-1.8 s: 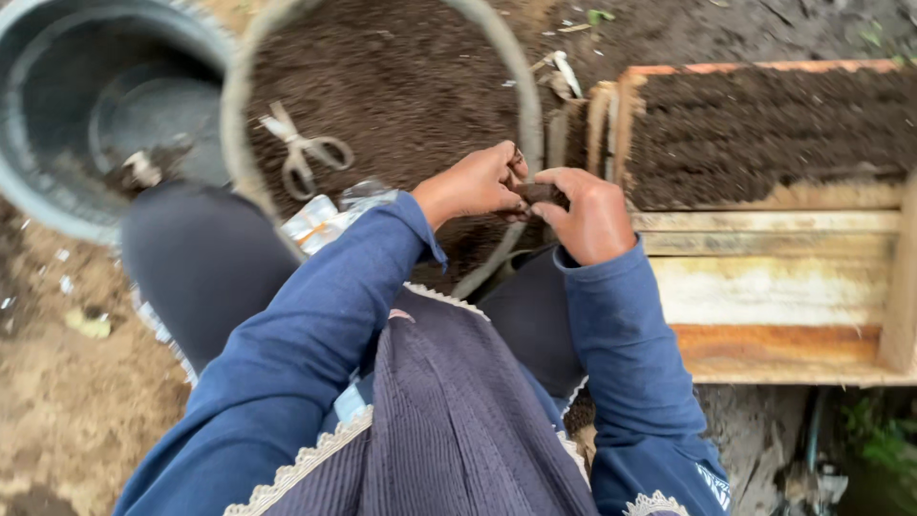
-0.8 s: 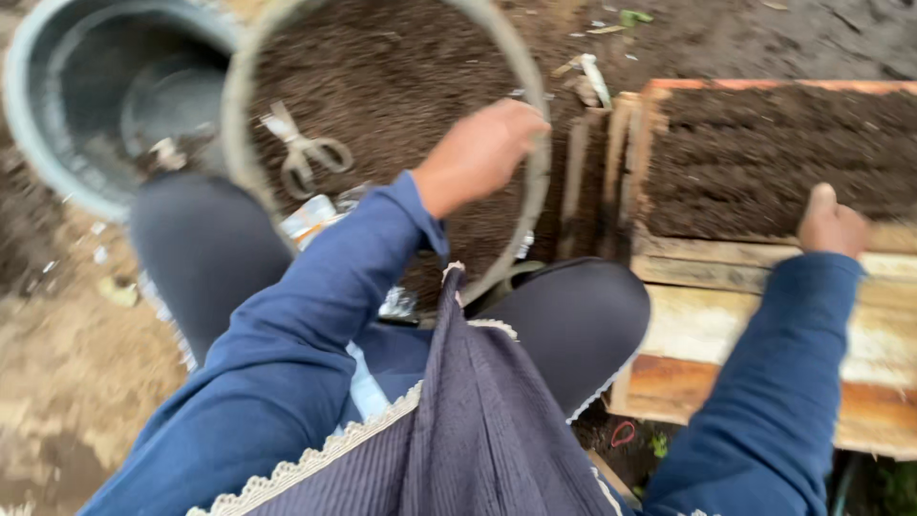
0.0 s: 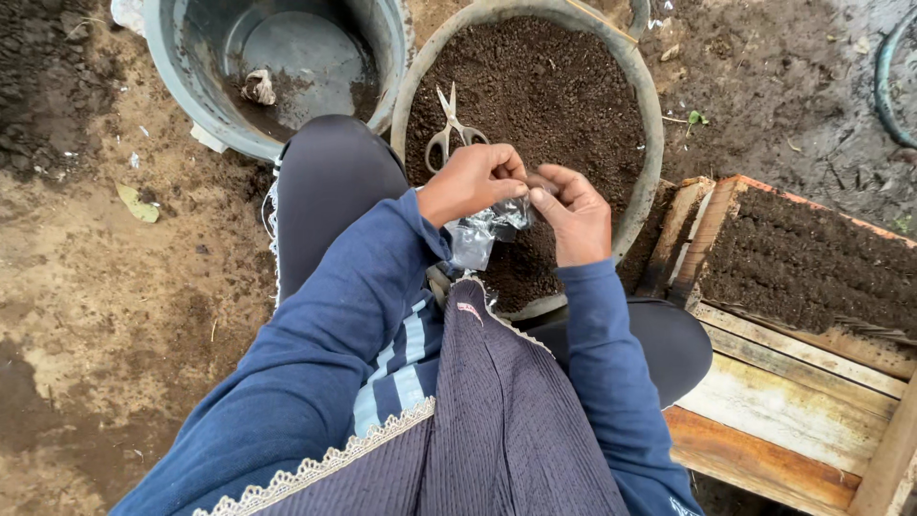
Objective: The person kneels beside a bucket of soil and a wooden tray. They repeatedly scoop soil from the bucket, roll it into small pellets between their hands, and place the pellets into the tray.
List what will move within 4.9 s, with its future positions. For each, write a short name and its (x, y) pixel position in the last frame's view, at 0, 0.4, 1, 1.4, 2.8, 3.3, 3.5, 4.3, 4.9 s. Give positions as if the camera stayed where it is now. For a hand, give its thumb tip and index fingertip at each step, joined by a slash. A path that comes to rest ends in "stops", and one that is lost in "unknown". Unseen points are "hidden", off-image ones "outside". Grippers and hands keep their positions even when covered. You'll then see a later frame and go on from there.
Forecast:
small clear plastic seedling bag: (514, 209) (523, 208) (501, 206) (539, 188) (536, 163) (539, 173) (541, 185) (540, 208) (789, 288)
left hand: (526, 186)/(523, 180) (535, 169)/(548, 155) (491, 170)/(494, 187) (532, 192)/(528, 201) (549, 192)/(547, 150) (551, 199)/(552, 163) (551, 212)/(555, 175) (559, 232)/(562, 207) (682, 274)/(713, 256)
right hand: (530, 191)/(542, 166) (532, 196)/(544, 198) (504, 169)/(521, 152) (612, 132)/(582, 136) (560, 192)/(577, 187) (532, 234)/(545, 201) (544, 218)/(548, 202) (572, 181)/(564, 193) (771, 294)/(797, 279)

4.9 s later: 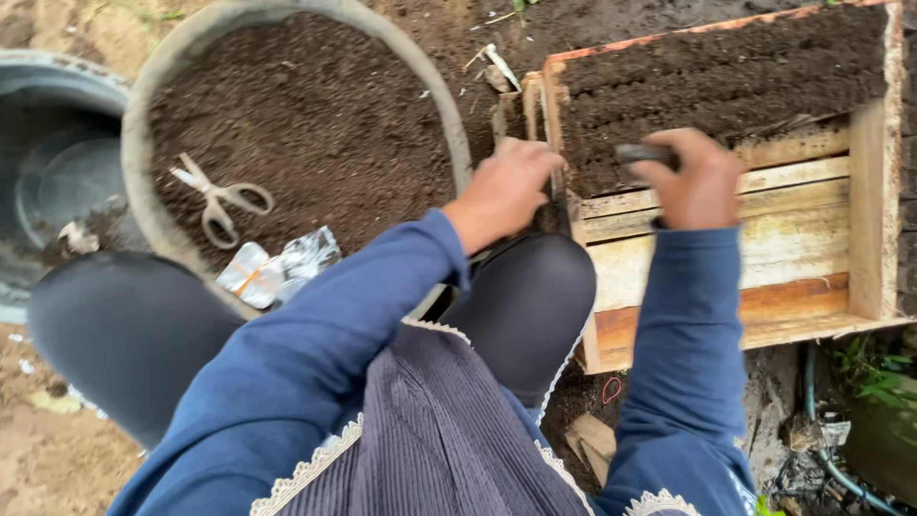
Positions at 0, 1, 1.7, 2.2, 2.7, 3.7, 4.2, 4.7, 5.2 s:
small clear plastic seedling bag: hidden hidden (340, 230) (333, 209) (341, 215) (354, 225) (348, 198) (360, 214) (338, 202)
left hand: (540, 196)/(558, 163) (318, 209)/(306, 210) (335, 217)/(325, 200) (323, 215)/(321, 222) (323, 209)/(326, 214) (342, 217)/(360, 203) (366, 219)/(360, 200) (382, 234)/(378, 197) (357, 224)/(353, 194)
right hand: (633, 168)/(646, 141) (640, 118)/(675, 91) (336, 202)/(339, 177) (343, 229)/(347, 227) (355, 213)/(364, 197) (365, 226)/(344, 207) (378, 254)/(377, 220) (334, 145)/(330, 174) (334, 156)/(338, 169)

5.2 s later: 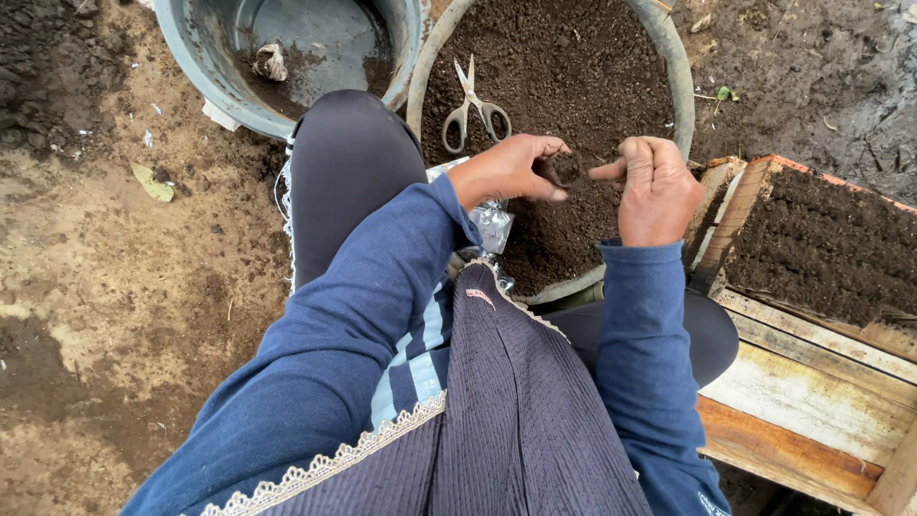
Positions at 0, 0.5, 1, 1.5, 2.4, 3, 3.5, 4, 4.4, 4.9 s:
small clear plastic seedling bag: (560, 168) (548, 142) (549, 144) (558, 176) (786, 261) hidden hidden hidden hidden hidden
small clear plastic seedling bag: hidden hidden hidden hidden hidden hidden hidden (513, 170) (538, 190) (534, 193)
left hand: (567, 195)/(573, 168) (565, 171)/(567, 135) (556, 176)/(562, 126) (569, 202)/(572, 173) (672, 240)/(696, 212) (758, 305)/(803, 291) (507, 166)/(518, 149) (515, 171)/(509, 155) (549, 172)/(548, 152) (543, 153)/(537, 164)
right hand: (637, 134)/(624, 146) (608, 147)/(592, 163) (854, 118)/(816, 86) (618, 142)/(607, 155) (770, 270)/(795, 252) (855, 312)/(846, 320) (708, 242)/(729, 216) (578, 176)/(579, 169) (556, 166)/(564, 155) (550, 165)/(549, 170)

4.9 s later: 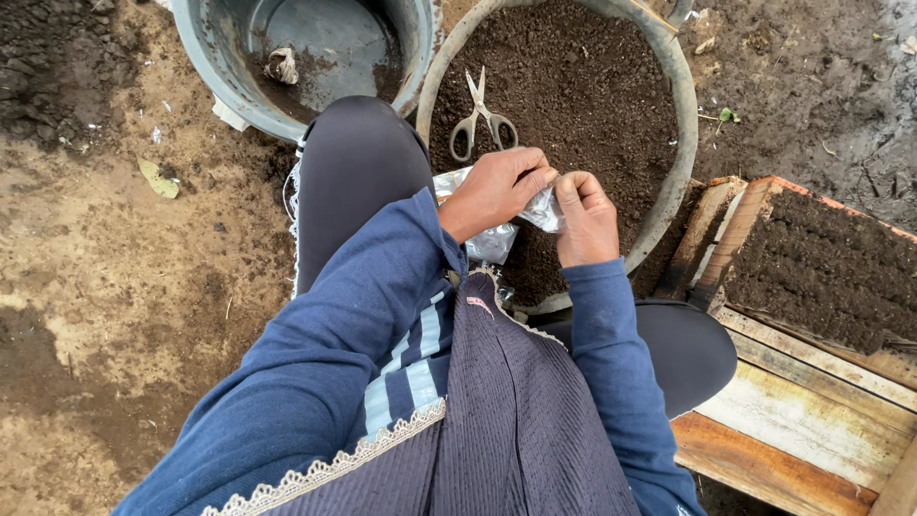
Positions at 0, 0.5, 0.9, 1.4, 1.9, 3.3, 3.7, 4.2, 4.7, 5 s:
small clear plastic seedling bag: (540, 206) (513, 199) (532, 192) (562, 190) (569, 192) (557, 194) (560, 187) (553, 184) (563, 184) (593, 179)
small clear plastic seedling bag: hidden hidden hidden hidden hidden hidden (610, 171) (582, 203) (587, 197) (580, 204)
left hand: (551, 168)/(544, 179) (507, 177)/(482, 195) (527, 175)/(525, 186) (557, 195)/(545, 200) (554, 182)/(576, 154) (575, 226)/(582, 196) (568, 211)/(560, 195) (551, 203)/(561, 187) (556, 199)/(568, 186) (575, 200)/(589, 179)
right hand: (557, 180)/(555, 185) (506, 187)/(518, 172) (535, 181)/(547, 161) (631, 136)/(602, 145) (579, 208)/(576, 188) (609, 169)/(594, 161) (631, 175)/(634, 167) (589, 204)/(584, 194) (574, 212)/(578, 200) (581, 200)/(601, 140)

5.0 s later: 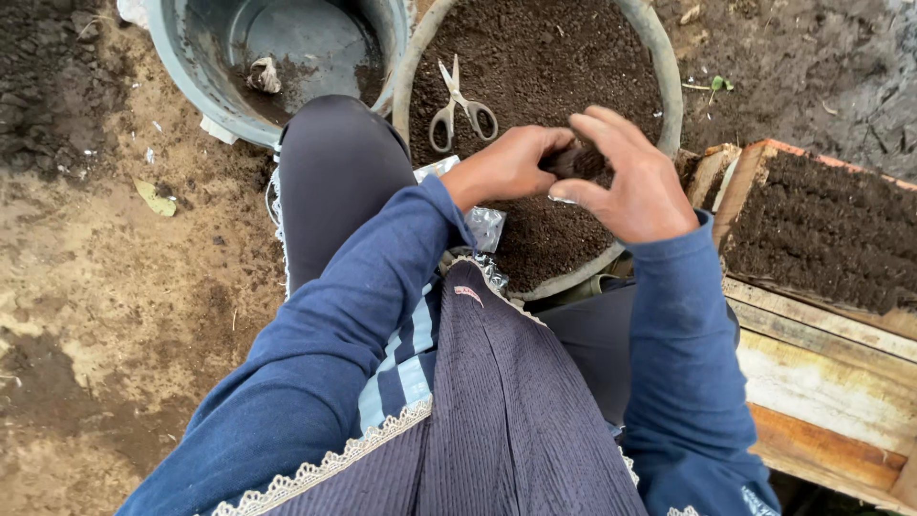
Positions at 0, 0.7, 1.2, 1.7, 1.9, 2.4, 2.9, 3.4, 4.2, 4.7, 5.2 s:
small clear plastic seedling bag: (570, 159) outside hidden hidden hidden hidden hidden hidden hidden hidden hidden
small clear plastic seedling bag: (563, 199) (563, 199) (563, 199) (557, 184) (560, 169) (540, 154) (543, 168) (542, 170) (540, 172) (542, 174) (543, 186)
left hand: (557, 183)/(570, 161) (755, 261)/(788, 264) (749, 263)/(787, 247) (545, 190)/(541, 169) (551, 174)/(545, 170) (530, 155)/(535, 124) (543, 140)/(553, 136) (511, 147)/(514, 164) (537, 177)/(539, 183) (545, 201)/(539, 188) (552, 212)/(557, 185)
right hand: (556, 181)/(570, 119) (916, 307)/outside (876, 289)/(865, 302) (708, 113)/(698, 92) (586, 112)/(603, 79) (572, 137)/(568, 131) (553, 158)/(566, 155) (529, 196)/(553, 153) (564, 161)/(548, 156) (539, 214)/(554, 154) (613, 113)/(591, 149)

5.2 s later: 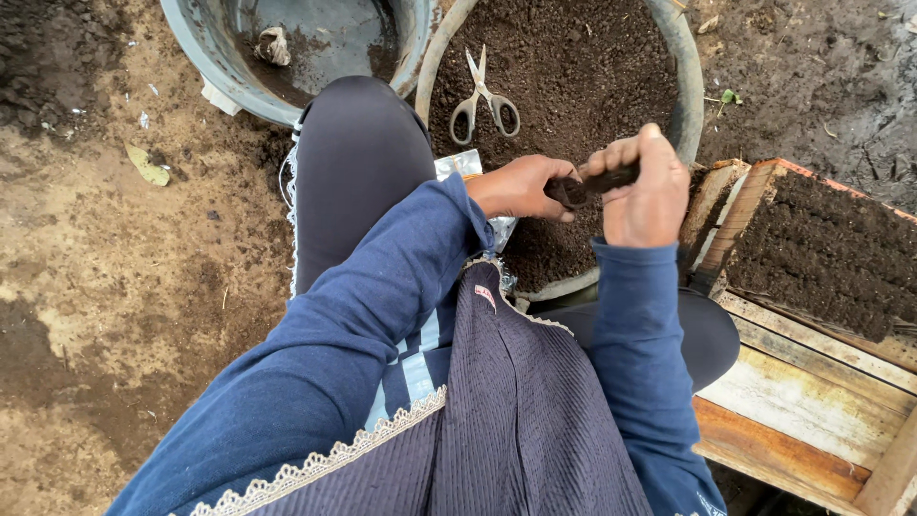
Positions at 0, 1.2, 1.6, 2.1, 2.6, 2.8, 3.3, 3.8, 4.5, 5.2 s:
small clear plastic seedling bag: (566, 191) (909, 342) hidden hidden hidden hidden hidden hidden hidden hidden
small clear plastic seedling bag: hidden (478, 220) (484, 223) (492, 227) (541, 156) (543, 156) (506, 192) (514, 179) (520, 188) (521, 199)
left hand: (572, 217)/(578, 190) (752, 296)/(786, 305) (703, 224)/(727, 206) (492, 225)/(500, 196) (543, 130)/(533, 121) (549, 122)/(543, 137) (514, 155)/(500, 165) (530, 136)/(525, 139) (527, 143)/(531, 130) (531, 158)/(528, 173)
right hand: (653, 126)/(627, 160) (894, 344)/(904, 333) (871, 302)/(854, 326) (549, 266)/(554, 194) (580, 124)/(566, 145) (561, 125)/(549, 150) (533, 153)/(535, 145) (535, 152)/(547, 126) (543, 161)/(548, 166) (552, 152)/(574, 132)

